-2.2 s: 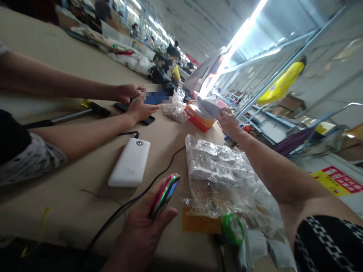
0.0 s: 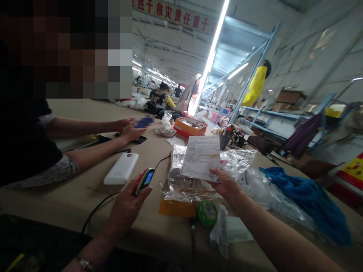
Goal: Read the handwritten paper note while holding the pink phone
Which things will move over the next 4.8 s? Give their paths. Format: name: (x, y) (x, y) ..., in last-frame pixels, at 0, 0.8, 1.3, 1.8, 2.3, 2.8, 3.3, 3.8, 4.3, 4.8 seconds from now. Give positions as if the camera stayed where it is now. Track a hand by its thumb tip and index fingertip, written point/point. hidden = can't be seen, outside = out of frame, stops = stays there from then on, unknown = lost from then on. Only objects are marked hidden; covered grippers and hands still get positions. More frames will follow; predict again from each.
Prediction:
handwritten paper note: (202, 158) (226, 175) (246, 222) outside outside outside outside outside outside outside
right hand: (210, 170)/(209, 162) (241, 195)/(238, 181) (274, 271)/(264, 238) outside outside outside outside outside outside outside

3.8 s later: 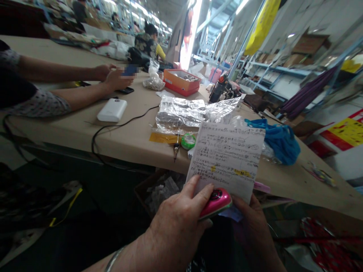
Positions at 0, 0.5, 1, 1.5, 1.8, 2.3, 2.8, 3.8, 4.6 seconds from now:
pink keypad phone: (213, 205) (211, 209) (213, 209) (210, 208) (208, 210) (206, 209) stops
handwritten paper note: (225, 164) (223, 165) (221, 165) (218, 164) (216, 165) (216, 165) (215, 165) stops
left hand: (196, 219)/(212, 187) (195, 224)/(209, 190) (197, 224)/(213, 190) (195, 223)/(210, 192) (194, 225)/(208, 191) (191, 226)/(205, 190) (189, 226)/(205, 190) (187, 224)/(204, 190) (186, 227)/(204, 191)
right hand: (231, 196)/(233, 182) (228, 196)/(229, 181) (229, 196)/(230, 179) (225, 195)/(228, 179) (224, 197)/(226, 180) stops

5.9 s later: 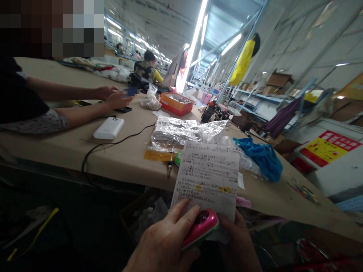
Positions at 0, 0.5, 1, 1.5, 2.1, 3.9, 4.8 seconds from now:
pink keypad phone: (199, 229) (201, 228) (203, 233) (202, 235) (203, 237) (205, 229) (203, 238)
left hand: (180, 245)/(198, 208) (181, 246)/(200, 209) (183, 252)/(202, 212) (185, 255)/(201, 214) (188, 252)/(202, 216) (190, 246)/(198, 221) (196, 268)/(202, 225)

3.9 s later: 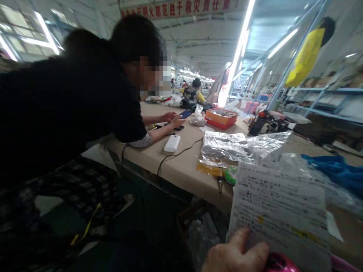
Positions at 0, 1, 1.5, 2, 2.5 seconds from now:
pink keypad phone: (279, 265) outside outside outside (273, 271)
left hand: outside/(267, 251) outside/(274, 258) outside/(271, 248) outside/(270, 245) outside/(265, 239)

